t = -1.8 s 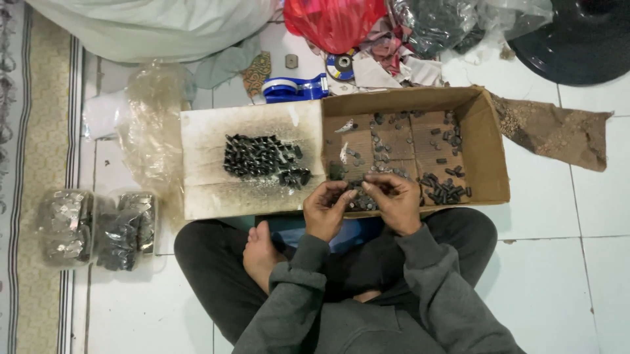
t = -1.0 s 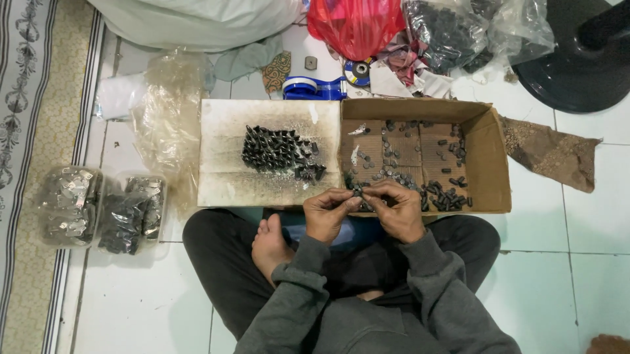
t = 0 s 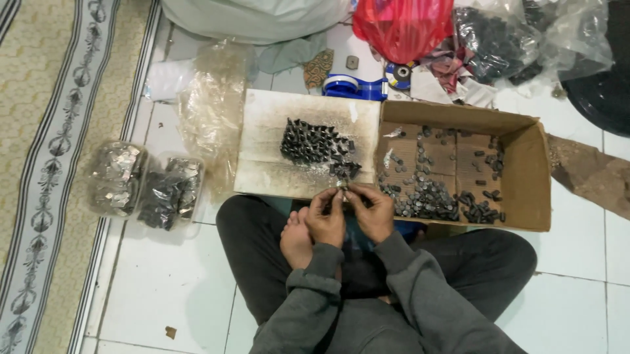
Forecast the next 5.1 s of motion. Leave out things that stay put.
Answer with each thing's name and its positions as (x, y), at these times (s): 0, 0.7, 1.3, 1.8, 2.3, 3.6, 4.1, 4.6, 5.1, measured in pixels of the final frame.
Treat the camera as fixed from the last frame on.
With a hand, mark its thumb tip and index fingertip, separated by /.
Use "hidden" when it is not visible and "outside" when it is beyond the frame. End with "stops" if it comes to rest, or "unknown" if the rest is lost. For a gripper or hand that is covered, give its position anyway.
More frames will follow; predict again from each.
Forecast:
small clear plastic bag: (342, 190) (322, 176) (247, 171) (225, 140) (201, 131) (293, 191) (318, 184) (303, 165) (300, 151)
left hand: (339, 193)/(336, 191) (315, 185)/(312, 178) (239, 167)/(236, 165) (212, 139)/(207, 145) (197, 121)/(188, 132) (278, 195)/(277, 187) (287, 185)/(288, 169) (292, 173)/(295, 158) (302, 159)/(298, 144)
right hand: (346, 194)/(349, 188) (328, 192)/(329, 171) (253, 166)/(248, 158) (236, 141)/(230, 126) (205, 124)/(199, 122) (305, 191)/(309, 187) (331, 192)/(360, 162) (311, 161)/(332, 122) (324, 140)/(333, 135)

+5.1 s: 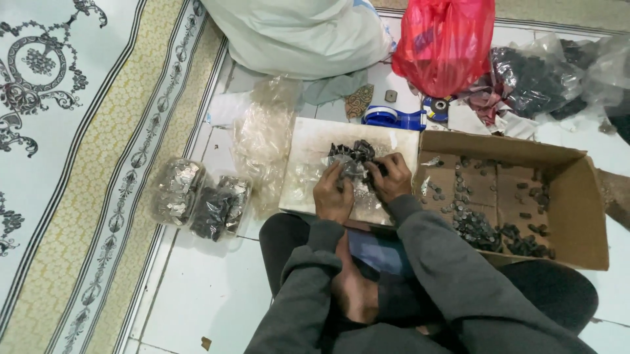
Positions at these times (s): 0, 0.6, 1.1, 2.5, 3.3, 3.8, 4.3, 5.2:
small clear plastic bag: (345, 172) (328, 172) (330, 175) (333, 176) (343, 157) (352, 161) (348, 161) (347, 159)
bunch of small black pieces: (366, 160) (392, 157) (386, 158) (371, 170) (379, 183) (379, 183) (379, 183) (366, 171)
left hand: (346, 179)/(343, 166) (346, 181)/(344, 168) (356, 181)/(353, 168) (361, 184)/(350, 170) (353, 174)/(356, 171) (347, 166)/(349, 152) (345, 170)/(347, 152) (337, 159)/(342, 134)
right hand: (366, 164)/(374, 160) (388, 145)/(390, 150) (403, 132)/(392, 151) (389, 149)/(377, 137) (361, 168)/(368, 157) (363, 160)/(367, 152) (364, 155)/(359, 149) (349, 172)/(356, 154)

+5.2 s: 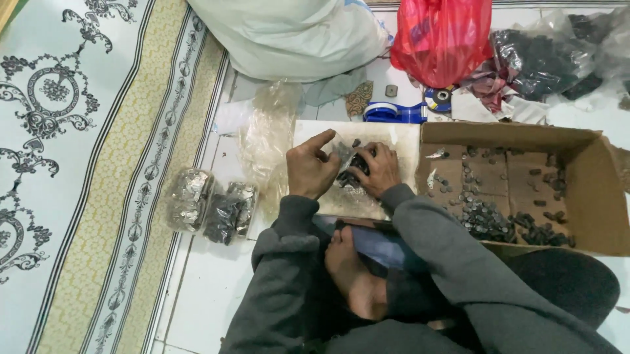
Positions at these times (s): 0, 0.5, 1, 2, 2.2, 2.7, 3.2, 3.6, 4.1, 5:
small clear plastic bag: (339, 157) (350, 157) (335, 166) (309, 178) (308, 180) (306, 180) (306, 179) (324, 143) (302, 147) (346, 153)
bunch of small black pieces: (356, 167) (371, 163) (398, 148) (373, 147) (364, 156) (358, 165) (341, 185) (341, 185) (341, 185) (346, 179)
left hand: (329, 158)/(331, 133) (348, 161)/(348, 137) (353, 158)/(354, 136) (362, 167)/(361, 141) (365, 166)/(360, 141) (366, 167)/(359, 141) (357, 164)/(350, 141) (317, 153)/(316, 126) (288, 152)/(289, 118) (346, 159)/(344, 132)
right hand: (348, 168)/(354, 150) (368, 158)/(374, 160) (407, 124)/(397, 139) (379, 121)/(377, 132) (368, 132)/(369, 137) (371, 148)/(362, 137) (368, 152)/(367, 130) (336, 141)/(342, 135) (351, 192)/(378, 146) (361, 165)/(362, 150)

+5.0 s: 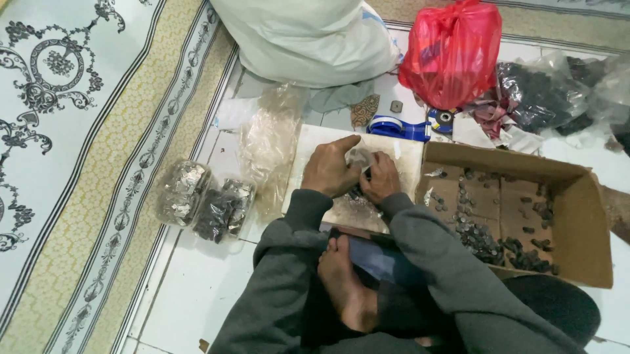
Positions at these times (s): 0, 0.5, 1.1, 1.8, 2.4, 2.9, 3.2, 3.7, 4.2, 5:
small clear plastic bag: (356, 159) (334, 169) (314, 175) (314, 178) (313, 176) (311, 144) (312, 147) (342, 159) (308, 174) (311, 177)
bunch of small black pieces: (361, 183) (373, 176) (403, 150) (372, 157) (346, 184) (346, 184) (346, 184) hidden hidden (395, 151)
left hand: (355, 165)/(356, 138) (358, 165)/(362, 141) (361, 168)/(364, 142) (365, 170)/(367, 139) (352, 165)/(350, 137) (290, 138)/(296, 124) (282, 145)/(288, 128) (326, 152)/(332, 136) (353, 158)/(356, 143) (366, 177)/(370, 158)
right hand: (363, 173)/(365, 159) (367, 162)/(373, 165) (416, 128)/(403, 137) (382, 132)/(377, 141) (371, 153)/(370, 129) (325, 127)/(327, 126) (340, 139)/(347, 125) (336, 171)/(335, 157) (352, 162)/(360, 165) (401, 138)/(397, 141)

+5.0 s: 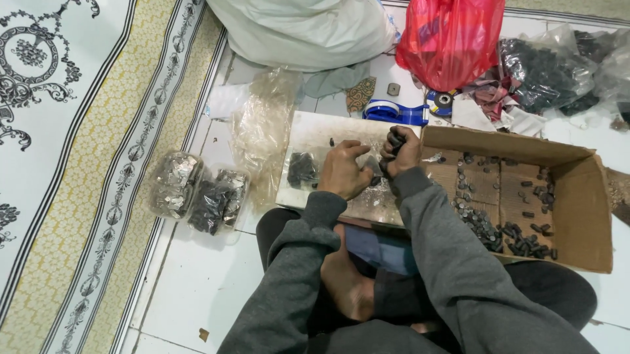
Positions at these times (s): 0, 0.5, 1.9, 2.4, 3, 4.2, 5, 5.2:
small clear plastic bag: (307, 169) (308, 169) (306, 168) (307, 168) (332, 137) (288, 140) (322, 159) (302, 166)
bunch of small black pieces: (394, 142) (398, 141) (376, 152) (364, 168) (364, 168) (327, 160) (360, 170) (389, 147)
left hand: (364, 168)/(368, 148) (369, 159)/(368, 138) (371, 166)/(366, 143) (373, 168)/(366, 143) (325, 140)/(328, 122) (270, 151)/(273, 123) (339, 152)/(344, 131) (350, 156)/(354, 134)
right hand: (400, 127)/(396, 130) (406, 123)/(397, 124) (381, 150)/(373, 130) (397, 145)/(383, 115) (345, 137)/(350, 138) (319, 165)/(333, 135) (356, 150)/(362, 154) (378, 134)/(380, 143)

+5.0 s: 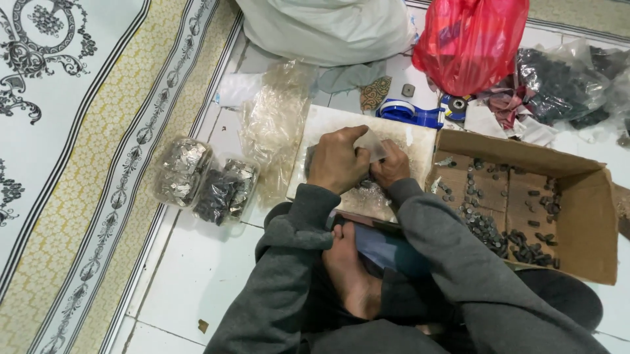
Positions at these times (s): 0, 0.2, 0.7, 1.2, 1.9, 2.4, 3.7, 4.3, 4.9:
small clear plastic bag: (340, 155) (318, 161) (321, 160) (322, 161) (322, 161) (322, 162) (300, 137) (327, 135) (316, 163)
bunch of small black pieces: (375, 169) (405, 148) (430, 137) (401, 148) (399, 148) (397, 149) (354, 166) (346, 166) (373, 173)
left hand: (358, 149)/(364, 128) (369, 154)/(374, 132) (378, 162)/(379, 136) (379, 164)/(379, 135) (379, 163)/(378, 137) (381, 167)/(378, 138) (284, 130)/(284, 105) (313, 141)/(316, 114) (366, 157)/(367, 132)
right hand: (369, 148)/(375, 152) (392, 134)/(393, 142) (445, 114)/(430, 123) (403, 136)/(400, 146) (406, 128)/(402, 130) (407, 129)/(402, 131) (344, 188)/(368, 141) (330, 172)/(340, 162) (356, 171)/(362, 162)

